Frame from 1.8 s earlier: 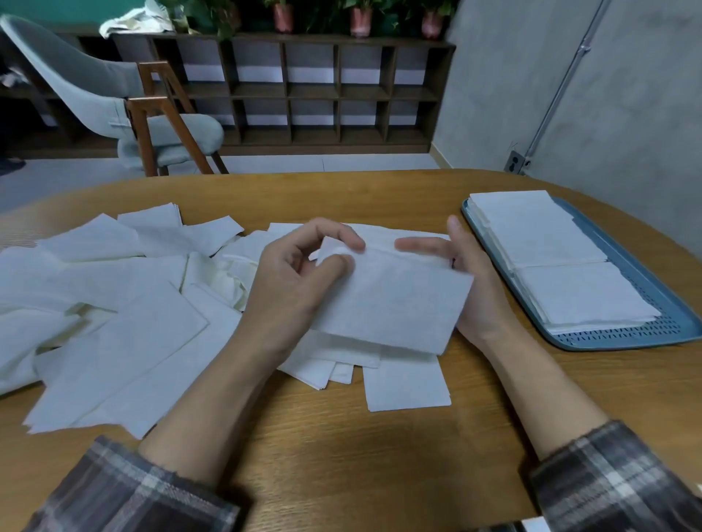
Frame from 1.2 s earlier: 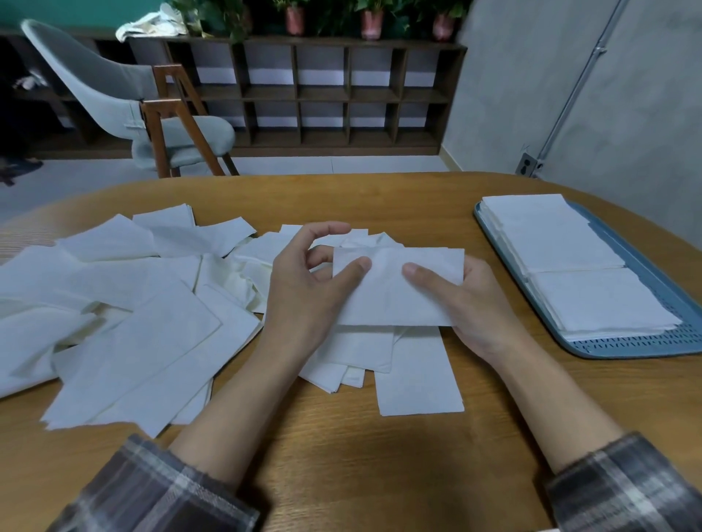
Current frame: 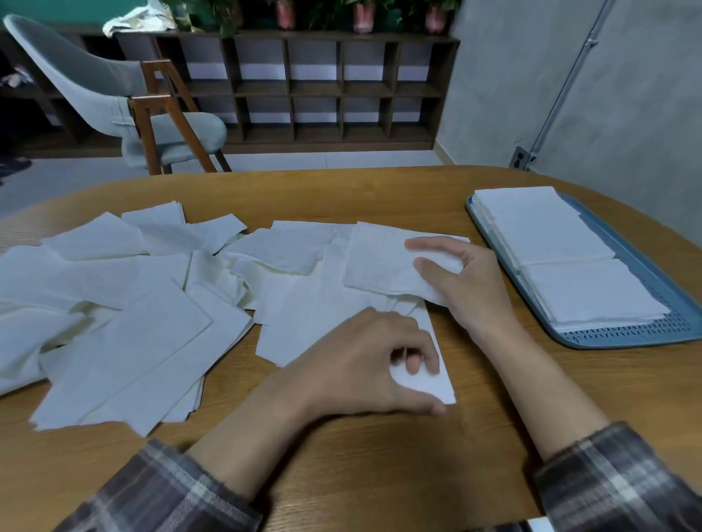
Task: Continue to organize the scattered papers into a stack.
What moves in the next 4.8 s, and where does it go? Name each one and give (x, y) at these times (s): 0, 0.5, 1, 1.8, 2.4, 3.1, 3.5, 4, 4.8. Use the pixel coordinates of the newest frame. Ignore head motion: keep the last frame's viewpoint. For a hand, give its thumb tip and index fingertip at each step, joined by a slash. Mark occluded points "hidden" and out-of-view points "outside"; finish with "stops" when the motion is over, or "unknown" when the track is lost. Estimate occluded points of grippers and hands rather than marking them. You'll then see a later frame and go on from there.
stack of white paper napkins: (401, 261) (399, 263) (401, 257) (415, 261) (381, 274) (383, 262) (398, 256) stops
white paper napkin: (422, 356) (426, 353) (400, 321) (369, 259) hidden hidden hidden hidden hidden
white paper napkin: hidden hidden (411, 357) (411, 357) (411, 357) (411, 357) (411, 357) (413, 322) (362, 259)
left hand: (445, 405)/(432, 372) (423, 382)/(425, 382) (401, 303)/(426, 300) (311, 217)/(331, 208) (360, 257)/(367, 241) (361, 255)/(344, 217) (440, 394)/(427, 360) (415, 331)/(414, 331) (341, 240)/(341, 224)
right hand: (420, 259)/(407, 244) (418, 261)/(405, 245) (423, 259)/(407, 243) (410, 252)/(398, 254) (398, 265)/(403, 220) (405, 258)/(404, 225) (420, 261)/(406, 239) (421, 261)/(404, 240) (430, 228)/(390, 244)

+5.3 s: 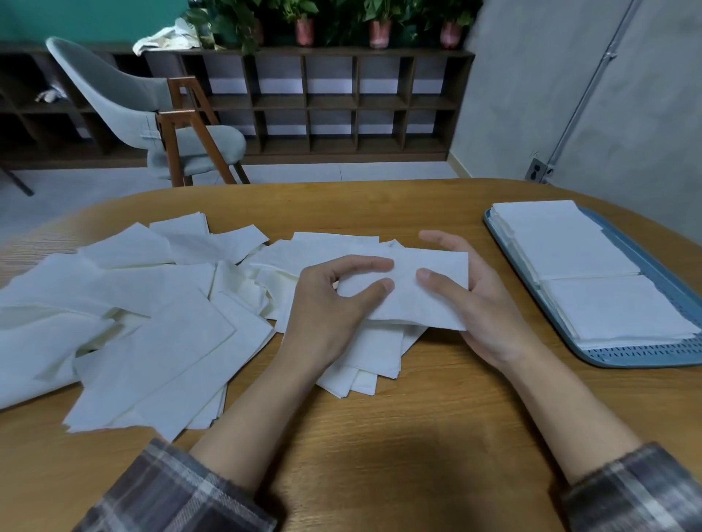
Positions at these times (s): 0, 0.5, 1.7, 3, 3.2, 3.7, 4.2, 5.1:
stack of white paper napkins: (406, 287) (411, 283) (446, 250) (433, 288) (407, 291) (406, 297) (404, 277) (424, 258)
white paper napkin: (371, 349) (371, 349) (387, 315) (403, 282) (405, 290) (406, 300) hidden hidden
white paper napkin: hidden hidden hidden hidden hidden hidden (352, 353) (366, 316)
left hand: (390, 278)/(393, 263) (387, 266)/(369, 225) (400, 327)/(403, 311) (378, 270)/(376, 244) (381, 273)/(375, 245) (381, 274)/(377, 251) (373, 266)/(361, 233) (382, 303)/(386, 309)
right hand: (420, 272)/(422, 235) (427, 269)/(449, 208) (468, 254)/(461, 230) (444, 254)/(428, 255) (427, 268)/(413, 265) (426, 270)/(415, 259) (424, 270)/(418, 251) (449, 259)/(435, 238)

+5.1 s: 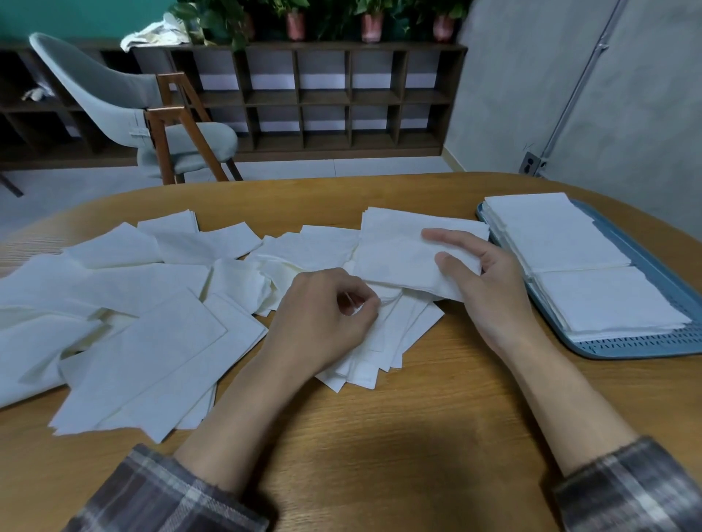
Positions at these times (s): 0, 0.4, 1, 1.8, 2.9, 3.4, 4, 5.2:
stack of white paper napkins: (415, 252) (413, 254) (419, 236) (460, 259) (428, 248) (420, 242) (413, 234) (394, 278)
white paper napkin: (356, 313) (357, 314) (379, 289) (382, 250) (375, 288) (374, 291) (382, 284) hidden
left hand: (373, 298)/(377, 304) (370, 304)/(377, 313) (374, 257)/(380, 273) (405, 265)/(388, 244) (373, 287)/(369, 265) (302, 221)/(346, 235) (355, 236)/(362, 263) (378, 261)/(357, 223)
right hand: (440, 253)/(426, 232) (437, 255)/(421, 234) (446, 249)/(425, 234) (436, 238)/(441, 242) (421, 251)/(411, 248) (422, 263)/(425, 246) (436, 256)/(418, 242) (416, 259)/(436, 219)

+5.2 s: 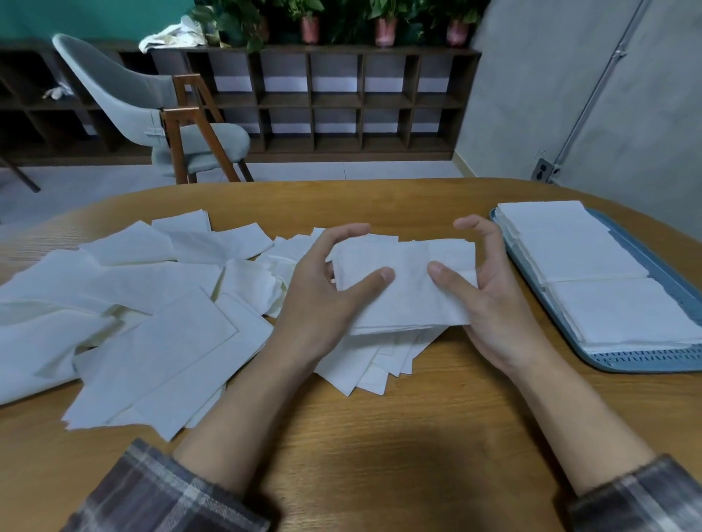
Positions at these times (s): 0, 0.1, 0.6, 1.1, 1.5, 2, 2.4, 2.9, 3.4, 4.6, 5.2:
stack of white paper napkins: (406, 283) (400, 279) (435, 259) (442, 247) (436, 250) (442, 254) (432, 281) (403, 286) (413, 272) (430, 252) (400, 302)
white paper napkin: (349, 360) (349, 360) (349, 360) (390, 329) (423, 331) (401, 287) (394, 273) (404, 285) hidden hidden hidden
white paper napkin: hidden hidden hidden hidden hidden (389, 368) (389, 368) (389, 368) (389, 368) (408, 322) (400, 300)
left hand: (391, 266)/(371, 227) (383, 265)/(360, 225) (401, 332)/(378, 286) (414, 320)/(406, 324) (430, 331)/(432, 339) (393, 275)/(402, 291) (386, 271)/(378, 240) (394, 278)/(379, 240) (390, 270)/(365, 220) (406, 295)/(398, 283) (385, 274)/(371, 242)
right hand: (429, 265)/(450, 225) (426, 270)/(428, 241) (446, 261)/(444, 241) (468, 254)/(457, 228) (459, 258)/(447, 237) (459, 251)/(423, 254) (439, 261)/(427, 256) (426, 270)/(420, 246) (434, 258)/(457, 216) (449, 254)/(421, 268) (415, 282)/(413, 243)

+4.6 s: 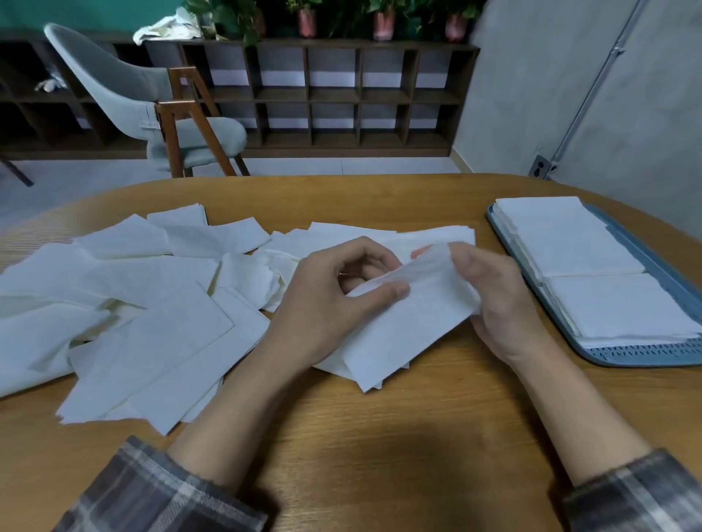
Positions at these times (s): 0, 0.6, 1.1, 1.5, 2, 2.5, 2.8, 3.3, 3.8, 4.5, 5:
stack of white paper napkins: (428, 246) (398, 296) (408, 270) (422, 254) (441, 247) (432, 242) (420, 280) (404, 280) (407, 265) (446, 244) (442, 244)
white paper napkin: (406, 316) (398, 294) hidden hidden hidden hidden hidden hidden hidden hidden hidden
white paper napkin: hidden hidden (373, 323) (373, 323) (374, 302) (427, 309) (414, 273) hidden hidden hidden hidden
white paper napkin: hidden hidden hidden hidden hidden hidden hidden (384, 339) (384, 339) (405, 309) (403, 293)
left hand: (403, 289)/(396, 277) (383, 268)/(369, 235) (395, 268)/(370, 221) (403, 297)/(370, 243) (385, 306)/(375, 305) (390, 289)/(384, 294) (382, 260)/(378, 262) (383, 270)/(369, 237) (388, 266)/(359, 215) (409, 338)/(404, 279) (391, 303)/(394, 297)
right hand: (448, 248)/(419, 262) (413, 276)/(411, 237) (429, 260)/(453, 201) (441, 260)/(438, 231) (461, 252)/(459, 222) (453, 254)/(448, 230) (447, 241)/(418, 254) (422, 268)/(420, 234) (427, 258)/(452, 204) (466, 252)/(461, 225) (467, 250)/(458, 226)

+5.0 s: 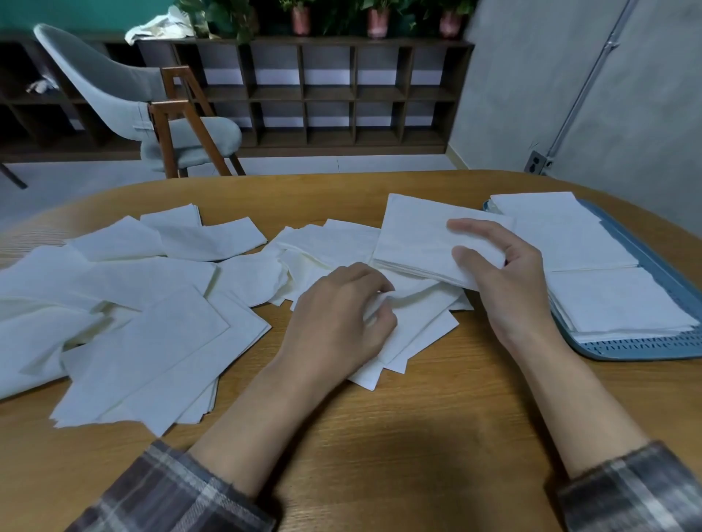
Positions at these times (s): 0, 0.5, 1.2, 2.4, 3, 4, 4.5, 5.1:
stack of white paper napkins: (437, 241) (404, 269) (392, 274) (433, 246) (429, 245) (390, 274) (403, 271) (409, 255)
white paper napkin: hidden (392, 337) (392, 337) (412, 307) (413, 309) (388, 270) hidden hidden
left hand: (386, 301)/(388, 295) (366, 262)/(370, 247) (367, 259)/(347, 238) (410, 331)/(406, 309) (396, 295)/(405, 292) (371, 253)/(354, 224) (368, 248)/(335, 219) (387, 263)/(346, 213)
right hand: (461, 247)/(451, 223) (462, 227)/(407, 246) (415, 264)/(409, 233) (450, 252)/(442, 227) (447, 254)/(440, 228) (413, 263)/(421, 212) (421, 264)/(438, 197) (428, 262)/(421, 237)

